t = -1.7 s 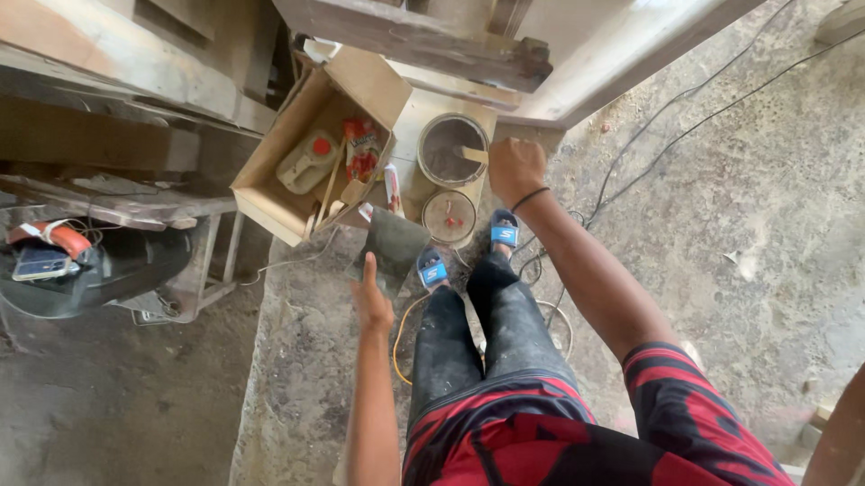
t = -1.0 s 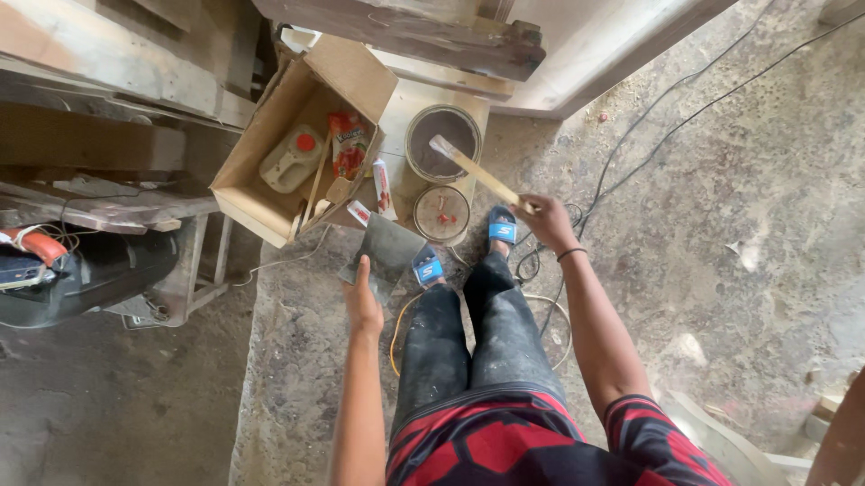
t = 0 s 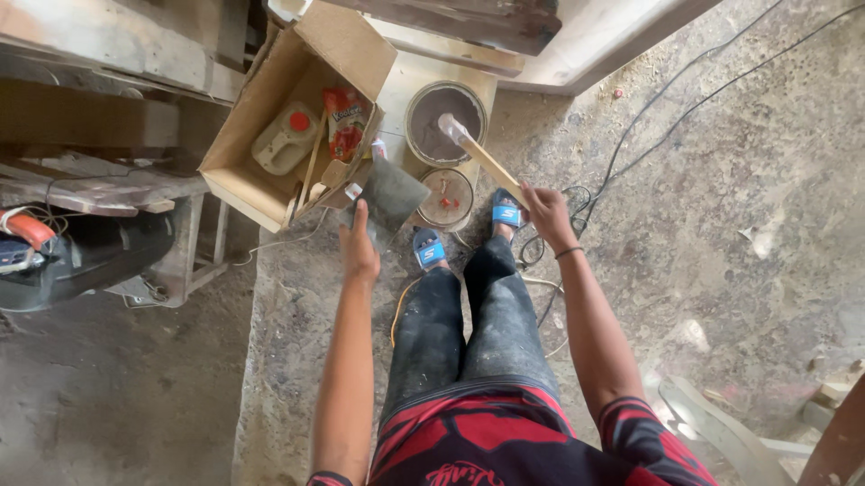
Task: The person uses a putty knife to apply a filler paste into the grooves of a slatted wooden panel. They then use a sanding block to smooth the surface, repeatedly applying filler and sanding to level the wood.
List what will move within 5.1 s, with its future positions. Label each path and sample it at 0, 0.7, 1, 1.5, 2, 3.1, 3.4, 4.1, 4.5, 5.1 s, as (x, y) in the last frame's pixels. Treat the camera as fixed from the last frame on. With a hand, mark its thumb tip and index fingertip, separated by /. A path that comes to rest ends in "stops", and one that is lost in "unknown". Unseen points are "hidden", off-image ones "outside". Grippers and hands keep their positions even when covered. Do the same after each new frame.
wooden stir stick: (489, 165) (484, 193) (493, 180) (497, 175) (489, 176) (501, 113) stops
large metal scraper blade: (393, 194) (398, 185) (394, 186) (385, 191) (383, 182) (397, 263) (355, 257) (352, 279) stops
small metal scraper blade: hidden hidden hidden hidden hidden hidden (445, 226) (467, 203) (464, 204) (469, 211)
left hand: (359, 204)/(354, 196) (364, 186)/(369, 170) (354, 191)/(365, 174) (344, 198)/(334, 171) (342, 193)/(343, 175) (382, 267)/(380, 249) (319, 254)/(325, 249) (314, 273)/(329, 265) (318, 266)/(332, 258) (315, 269)/(338, 255)
right hand: (524, 185)/(517, 208) (522, 203)/(536, 198) (519, 196)/(544, 188) (523, 185)/(517, 166) (530, 186)/(526, 177) (393, 263)/(374, 237) (457, 217)/(448, 210) (471, 221)/(457, 203) stops

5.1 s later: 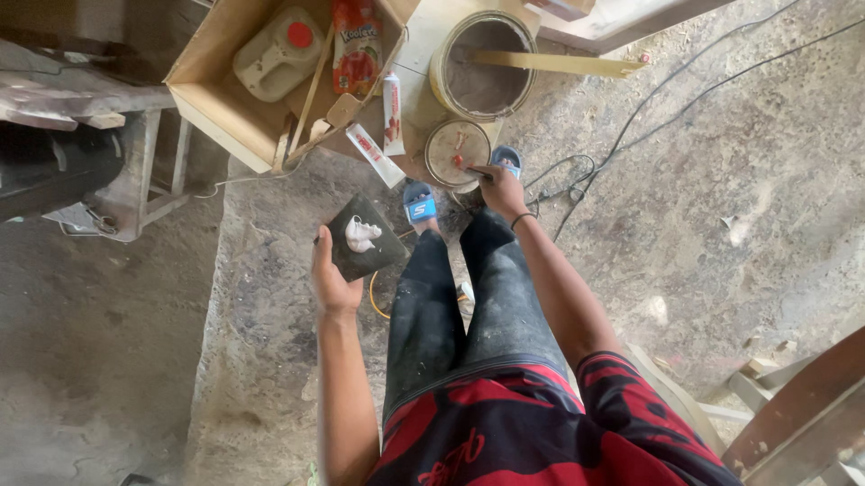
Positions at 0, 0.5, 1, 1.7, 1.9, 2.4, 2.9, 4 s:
large metal scraper blade: (362, 239) (431, 249) (786, 286) outside outside outside outside outside
small metal scraper blade: (482, 173) (556, 249) outside outside outside outside outside outside
left hand: (318, 228)/(343, 213) (398, 216)/(424, 200) (809, 243)/(809, 258) outside outside outside outside outside
right hand: (483, 180)/(470, 169) (573, 250)/(561, 229) outside outside outside outside outside outside

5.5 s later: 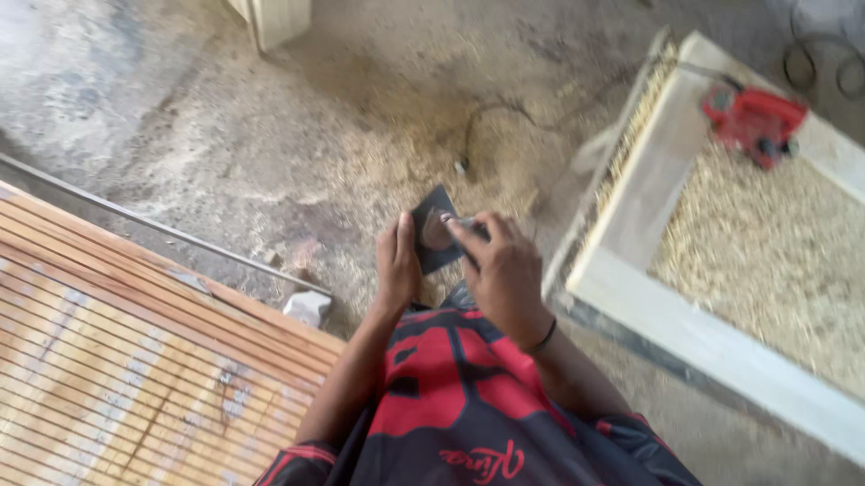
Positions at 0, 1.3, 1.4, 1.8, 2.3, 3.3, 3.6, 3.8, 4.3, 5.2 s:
large metal scraper blade: (435, 229) outside outside outside outside outside outside outside outside outside
small metal scraper blade: (468, 228) outside outside outside outside outside outside outside outside outside
left hand: (404, 216)/(424, 223) (16, 3)/(69, 15) outside/(18, 25) outside outside outside outside outside outside outside
right hand: (460, 257)/(450, 222) outside outside outside outside outside outside outside outside outside

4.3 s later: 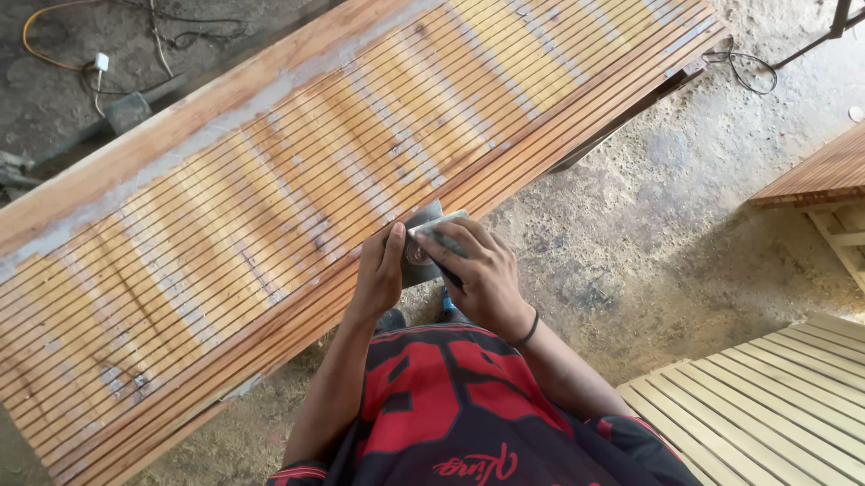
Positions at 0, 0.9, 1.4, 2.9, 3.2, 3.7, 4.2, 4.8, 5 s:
large metal scraper blade: (420, 244) (452, 206) (448, 205) (383, 254) (378, 251) (407, 279) (355, 266) (388, 258) (387, 239)
small metal scraper blade: (442, 236) (469, 238) (464, 245) (436, 231) (459, 214) (462, 245) (499, 254) (523, 243) (448, 225)
left hand: (397, 225)/(422, 234) (433, 187)/(439, 221) (430, 177)/(437, 213) (318, 258)/(359, 237) (332, 224)/(361, 222) (384, 239)/(403, 241) (315, 247)/(345, 236) (344, 258)/(363, 241) (351, 242)/(371, 250)
right hand: (441, 270)/(416, 238) (464, 275)/(441, 243) (462, 272)/(437, 245) (447, 265)/(422, 247) (465, 205)/(469, 201) (435, 235)/(460, 215) (493, 249)/(505, 234) (519, 252)/(503, 234) (456, 260)/(426, 243)

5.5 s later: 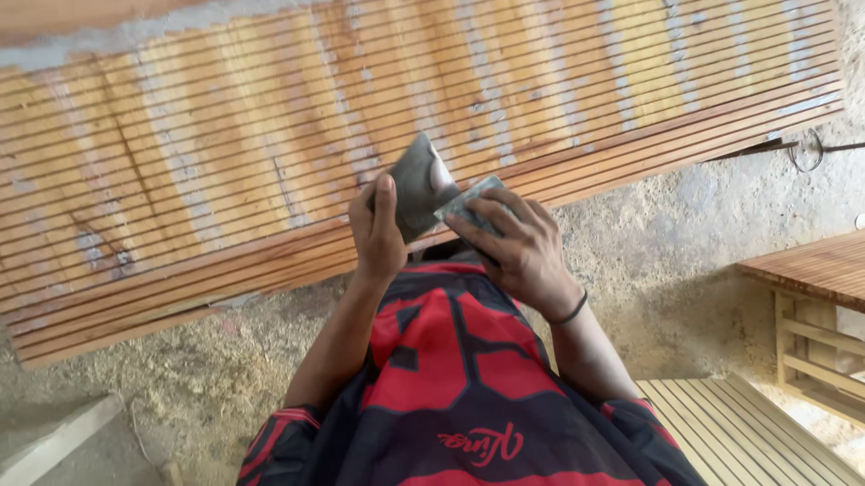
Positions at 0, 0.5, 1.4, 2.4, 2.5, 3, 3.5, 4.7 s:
large metal scraper blade: (419, 186) (275, 224) (191, 251) (377, 427) (385, 421) (402, 412) (402, 389) (316, 309)
small metal scraper blade: (472, 208) (438, 203) (371, 186) (358, 192) (355, 193) (359, 200) (359, 202) (289, 240)
left hand: (381, 181)/(392, 210) (227, 234)/(249, 215) (136, 296)/(162, 262) (370, 471)/(355, 448) (382, 466)/(368, 446) (399, 455)/(385, 433) (403, 430)/(395, 418) (328, 334)/(315, 330)
right hand: (476, 254)/(450, 223) (447, 209)/(430, 198) (389, 195)/(367, 191) (374, 174)/(374, 200) (373, 172)/(379, 202) (373, 178)/(383, 205) (381, 185)/(379, 197) (310, 237)/(296, 266)

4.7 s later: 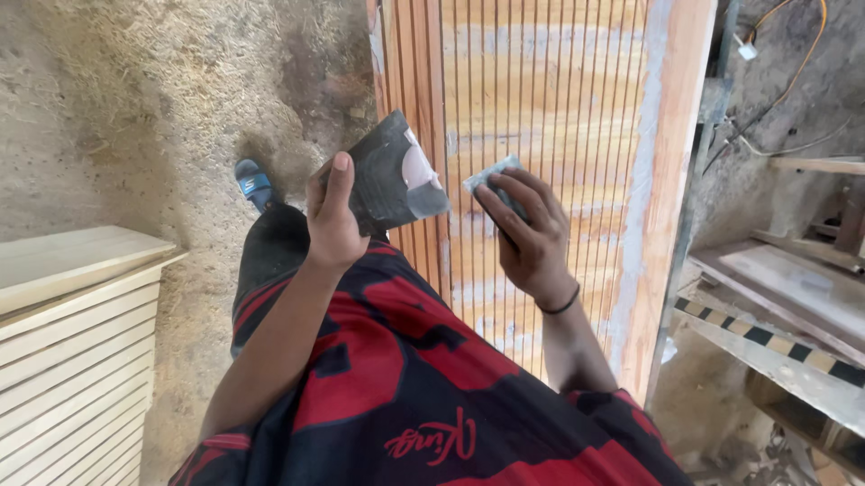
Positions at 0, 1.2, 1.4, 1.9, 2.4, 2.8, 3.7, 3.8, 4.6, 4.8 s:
large metal scraper blade: (393, 175) (313, 186) (310, 190) (308, 193) (303, 206) (369, 199) (379, 296) (380, 290) (283, 304) (292, 300)
small metal scraper blade: (497, 188) (466, 191) (459, 190) (459, 187) (441, 189) (411, 192) (435, 316) (435, 315) (467, 213) (466, 209)
left hand: (363, 187)/(361, 162) (287, 215)/(259, 191) (286, 216)/(250, 196) (289, 222)/(257, 200) (259, 218)/(263, 196) (335, 208)/(312, 185) (341, 294)/(350, 316) (344, 289)/(354, 312) (257, 321)/(264, 304) (271, 322)/(250, 307)
right hand: (490, 206)/(469, 190) (492, 236)/(453, 216) (477, 221)/(447, 215) (476, 215)/(450, 213) (456, 203)/(468, 201) (445, 212)/(418, 192) (430, 341)/(403, 331) (436, 342)/(403, 331) (484, 236)/(460, 235) (485, 236)/(459, 234)

